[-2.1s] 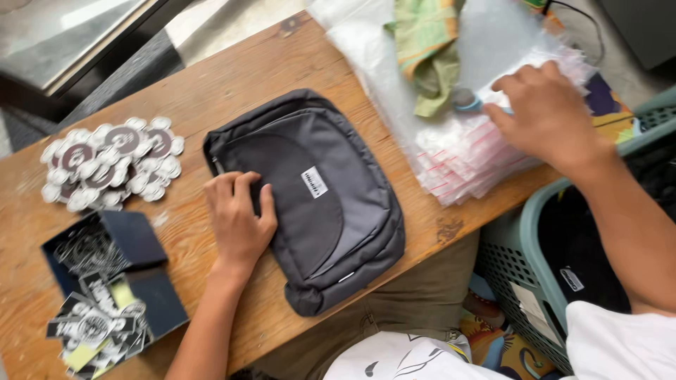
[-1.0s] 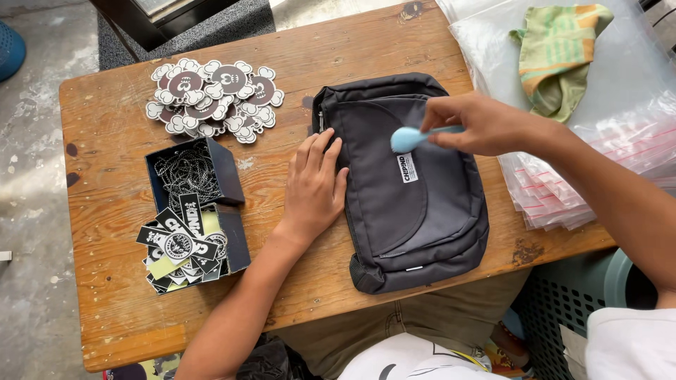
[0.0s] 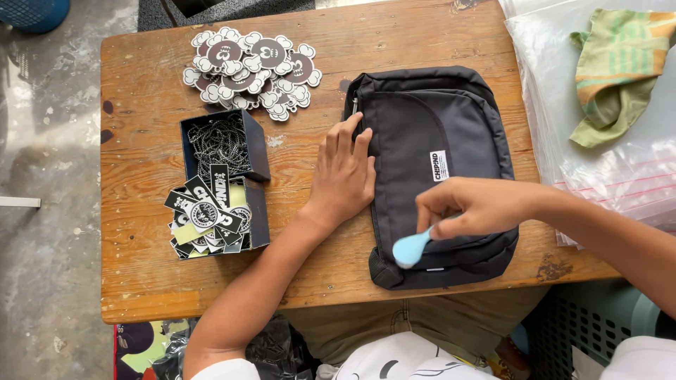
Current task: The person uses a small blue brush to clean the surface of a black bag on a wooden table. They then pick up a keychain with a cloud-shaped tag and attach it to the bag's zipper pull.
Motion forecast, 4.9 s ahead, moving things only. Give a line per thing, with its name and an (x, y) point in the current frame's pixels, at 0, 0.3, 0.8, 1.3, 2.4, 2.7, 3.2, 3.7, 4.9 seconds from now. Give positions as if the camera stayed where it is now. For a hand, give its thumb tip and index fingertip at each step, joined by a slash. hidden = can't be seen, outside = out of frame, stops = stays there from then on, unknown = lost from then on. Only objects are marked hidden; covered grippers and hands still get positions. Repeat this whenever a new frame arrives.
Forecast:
small blue brush: (421, 241) (409, 204) (418, 252) (405, 131) (488, 221) (525, 165) (503, 110) (477, 124) (410, 249)
black bag with flap: (433, 177) (433, 176) (433, 177) (436, 178) (441, 180) (443, 181) (447, 179) (454, 176) (437, 176)
left hand: (369, 159)/(371, 132) (371, 162)/(381, 135) (389, 173)/(383, 137) (369, 171)/(377, 137) (438, 178)/(439, 165) (476, 179)/(443, 157) (458, 171)/(450, 173) (363, 155)/(353, 171) (350, 170)/(355, 152)
right hand: (435, 229)/(426, 234) (419, 210)/(416, 202) (429, 250)/(424, 252) (417, 137)/(411, 127) (497, 231)/(493, 222) (542, 180)/(542, 182) (511, 120)/(513, 102) (467, 149)/(487, 122) (427, 254)/(411, 242)

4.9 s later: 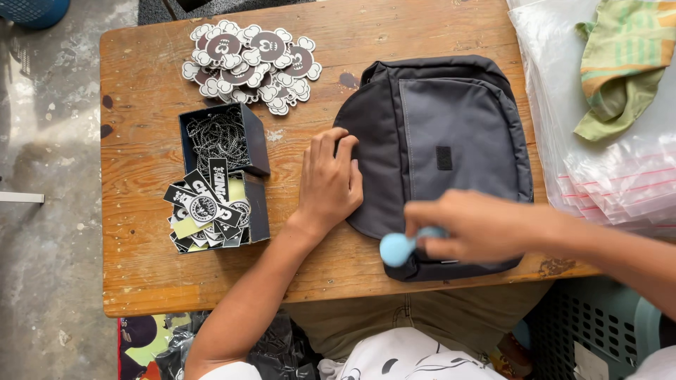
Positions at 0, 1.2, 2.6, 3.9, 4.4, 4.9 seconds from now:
small blue brush: (411, 243) (372, 179) (465, 190) (525, 226) (502, 251) (523, 235)
left hand: (351, 163)/(356, 145) (333, 162)/(340, 130) (409, 160)/(408, 130) (408, 158)/(425, 160) (474, 229)/(451, 223) (459, 220)/(448, 225)
right hand: (428, 247)/(412, 235) (380, 183)/(372, 171) (475, 195)/(467, 190) (539, 238)/(537, 231) (519, 262)/(512, 255) (546, 250)/(555, 251)

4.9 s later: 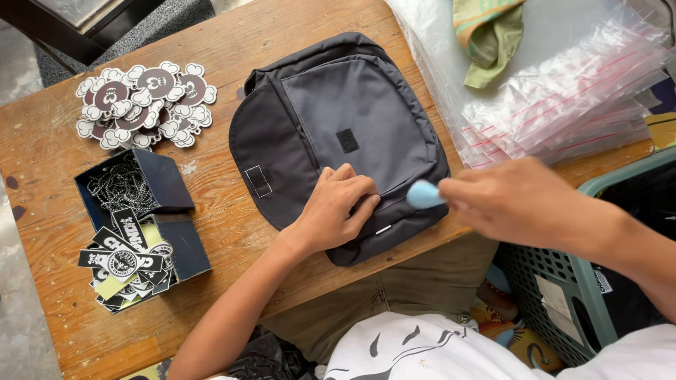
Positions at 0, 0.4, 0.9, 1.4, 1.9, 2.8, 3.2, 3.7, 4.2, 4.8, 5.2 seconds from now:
small blue brush: (435, 195) (439, 181) (489, 166) (470, 106) (394, 76) (384, 55) (418, 73) (407, 79) (318, 68) (396, 30) (439, 105)
black bag with flap: (344, 146) (345, 148) (353, 150) (354, 152) stops
left hand: (374, 199)/(367, 206) (375, 203)/(364, 210) (434, 194)/(399, 187) (431, 187)/(408, 194) (347, 113)/(341, 64) (342, 111)/(339, 86) (343, 111)/(341, 84) (344, 112)/(339, 82) (343, 110)/(339, 85) (344, 113)/(342, 82) (345, 110)/(344, 82)
right hand: (458, 204)/(465, 203) (458, 187)/(466, 185) (502, 177)/(501, 164) (488, 120)/(489, 111) (405, 87)/(406, 69) (393, 54)/(396, 50) (429, 69)/(434, 65) (415, 89)/(411, 84) (327, 74)/(323, 68) (414, 45)/(406, 37) (453, 112)/(449, 104)

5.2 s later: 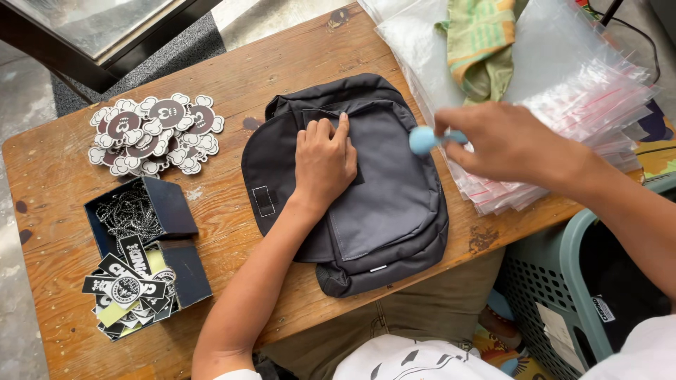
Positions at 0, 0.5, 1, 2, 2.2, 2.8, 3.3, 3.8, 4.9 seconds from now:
small blue brush: (436, 139) (386, 82) (374, 62) (393, 80) (371, 97) (351, 240) (399, 275) (444, 240) (512, 227)
left hand: (347, 142)/(346, 116) (347, 143)/(345, 116) (346, 145)/(344, 116) (343, 146)/(338, 106) (320, 148)/(324, 111) (293, 165)/(309, 136) (329, 176)/(312, 137) (330, 175)/(316, 143) (449, 189)/(403, 203)
right hand: (450, 147)/(446, 139) (392, 92)/(389, 80) (382, 71)/(379, 61) (406, 90)/(394, 79) (381, 108)/(370, 92) (368, 241)/(345, 233) (407, 276)/(398, 272) (464, 248)/(454, 242) (521, 240)/(518, 224)

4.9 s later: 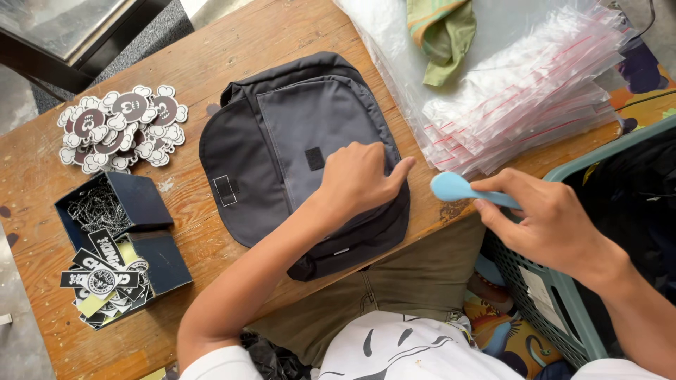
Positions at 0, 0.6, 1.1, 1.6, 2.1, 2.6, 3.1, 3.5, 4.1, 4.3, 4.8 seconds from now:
small blue brush: (471, 192) (417, 181) (366, 70) (407, 154) (373, 108) (379, 77) (445, 197) (420, 163) (374, 56) (386, 40) (362, 138)
left hand: (412, 159)/(368, 177) (373, 155)/(370, 176) (360, 152)/(353, 173) (365, 159)/(357, 180) (363, 160)/(362, 180) (367, 162)/(353, 183) (367, 161)/(355, 181) (369, 163)/(358, 185) (371, 163)/(359, 183) (388, 171)/(368, 132) (303, 168)/(290, 144)
right hand: (481, 204)/(477, 188) (425, 188)/(416, 181) (368, 77)/(373, 69) (414, 154)/(416, 158) (381, 109)/(382, 106) (391, 81)/(396, 84) (451, 203)/(447, 204) (430, 172)/(430, 167) (379, 64)/(379, 54) (394, 49)/(397, 38) (374, 151)/(370, 137)

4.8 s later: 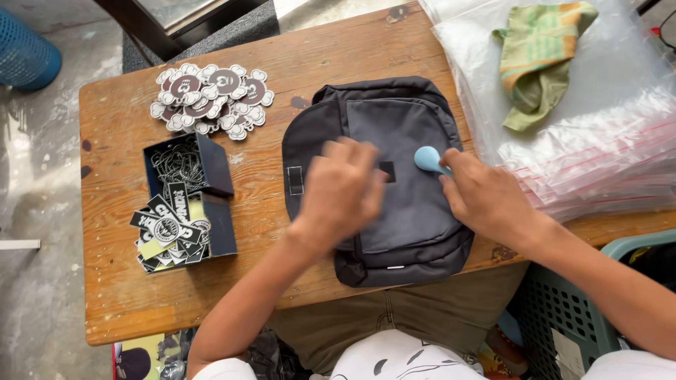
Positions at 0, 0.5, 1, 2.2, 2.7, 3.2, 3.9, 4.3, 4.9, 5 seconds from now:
small blue brush: (437, 164) (445, 165) (441, 200) (566, 41) (480, 80) (405, 80) (340, 85) (352, 46) (317, 84) (316, 88)
black bag with flap: (384, 182) (384, 177) (392, 180) (383, 95) (395, 173) (387, 174) stops
left hand: (378, 178)/(373, 152) (321, 164)/(324, 130) (373, 198)/(382, 175) (318, 172)/(320, 158) (331, 159)/(321, 181) (334, 167)/(322, 171) (334, 169)/(322, 169) (333, 168)/(322, 170) (333, 168)/(320, 166) (330, 166)/(321, 172)
right hand: (446, 179)/(444, 165) (453, 176)/(453, 162) (471, 219)/(458, 201) (527, 15)/(567, 65) (446, 120)/(462, 99) (405, 101)/(428, 85) (351, 91)/(347, 84) (367, 62)/(360, 46) (328, 91)/(338, 88) (336, 88)/(338, 90)

